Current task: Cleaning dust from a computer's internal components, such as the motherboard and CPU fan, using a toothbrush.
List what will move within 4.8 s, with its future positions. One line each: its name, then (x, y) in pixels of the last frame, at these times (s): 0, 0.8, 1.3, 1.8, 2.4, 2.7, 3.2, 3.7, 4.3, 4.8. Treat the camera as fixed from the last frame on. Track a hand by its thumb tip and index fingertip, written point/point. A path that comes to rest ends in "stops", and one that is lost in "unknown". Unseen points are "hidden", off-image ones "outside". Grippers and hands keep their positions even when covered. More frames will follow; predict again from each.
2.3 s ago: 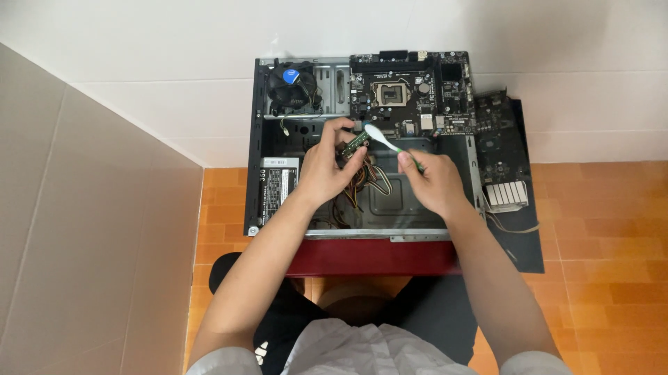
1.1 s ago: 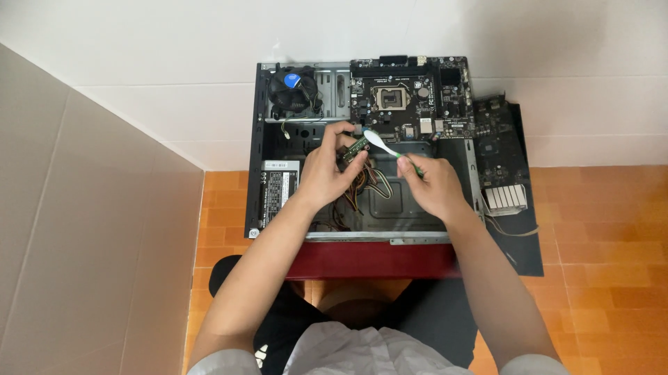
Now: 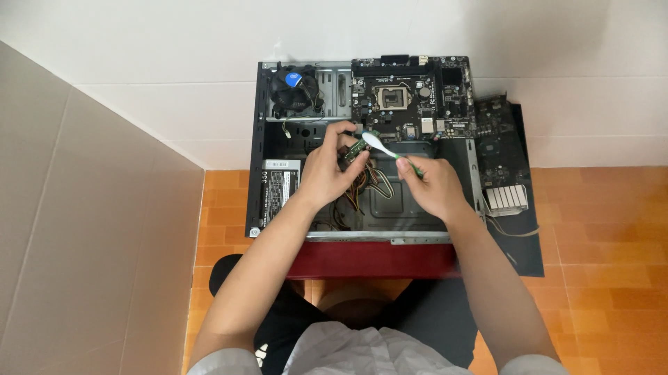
left hand: (362, 154)/(351, 130) (356, 148)/(363, 146) (355, 145)/(364, 147) (357, 146)/(364, 149) (352, 144)/(365, 144) (357, 147)/(364, 143) (359, 150)/(357, 137) stops

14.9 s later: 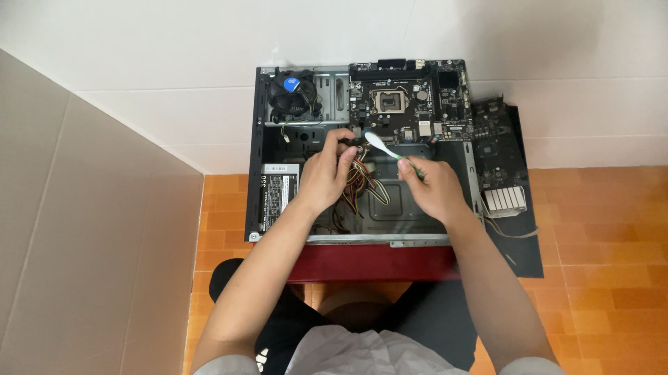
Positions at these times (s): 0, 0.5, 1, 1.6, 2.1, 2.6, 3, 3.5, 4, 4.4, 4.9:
left hand: (352, 150)/(352, 138) (352, 149)/(351, 145) (359, 157)/(358, 145) stops
right hand: (402, 165)/(403, 184) (400, 164)/(412, 186) (395, 168)/(413, 190) (395, 167)/(414, 189) (399, 166)/(417, 187) (400, 164)/(416, 184) (399, 164)/(415, 186) (398, 165)/(415, 186) (394, 168)/(413, 189) stops

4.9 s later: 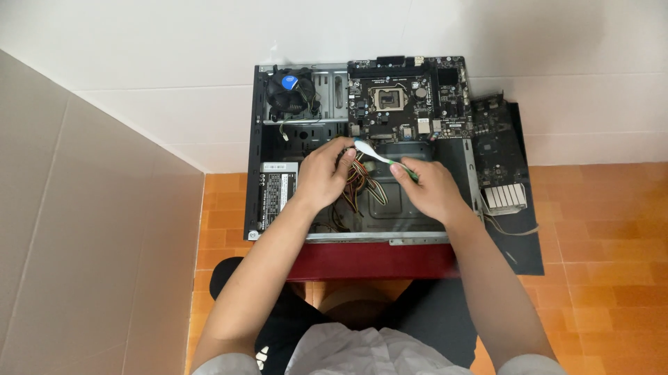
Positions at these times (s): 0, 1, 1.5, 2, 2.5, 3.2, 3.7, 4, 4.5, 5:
green and white toothbrush: (386, 160) (396, 152) (395, 153) (397, 150) (398, 145) (411, 136) (448, 125) (458, 125) (440, 137) (440, 130)
multicolored power cable bundle with connector: (357, 177) (362, 178) (364, 185) (357, 198) (338, 197) stops
black CPU fan with blue label: (291, 92) (291, 92) (291, 92) (291, 92) (297, 85) (308, 78) (399, 146) (403, 149) (389, 156) (384, 149)
left hand: (349, 152)/(358, 148) (356, 152)/(362, 145) (365, 170)/(370, 161) (360, 154)/(367, 143) (323, 105)/(290, 59) (334, 104)/(301, 52) (396, 174)/(417, 138) (408, 181)/(411, 138) (393, 178)/(385, 132) (389, 169)/(378, 135)
right hand: (392, 169)/(412, 188) (399, 162)/(416, 184) (399, 162)/(414, 183) (401, 159)/(417, 180) (404, 154)/(409, 171) (404, 156)/(418, 167) (396, 170)/(421, 145) (405, 168)/(427, 137) (384, 181)/(422, 166) (386, 169)/(425, 156)

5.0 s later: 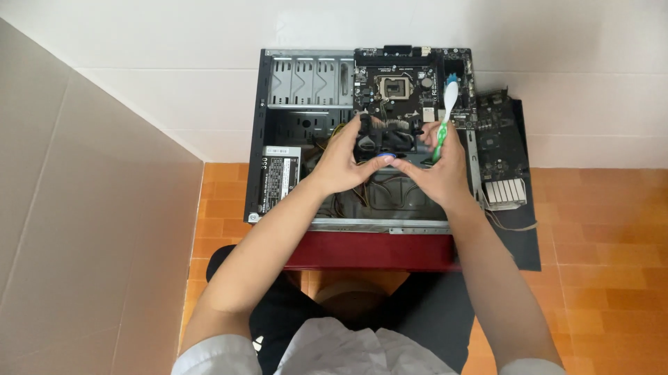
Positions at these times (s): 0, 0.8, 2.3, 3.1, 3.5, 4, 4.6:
green and white toothbrush: (445, 121) (407, 137) (402, 141) stops
black CPU fan with blue label: (388, 138) (376, 130) (371, 131) stops
left hand: (392, 159)/(383, 124) (386, 145)/(367, 115) (384, 142)/(364, 116) stops
right hand: (390, 160)/(429, 147) (415, 151)/(422, 171) (410, 155)/(417, 174) stops

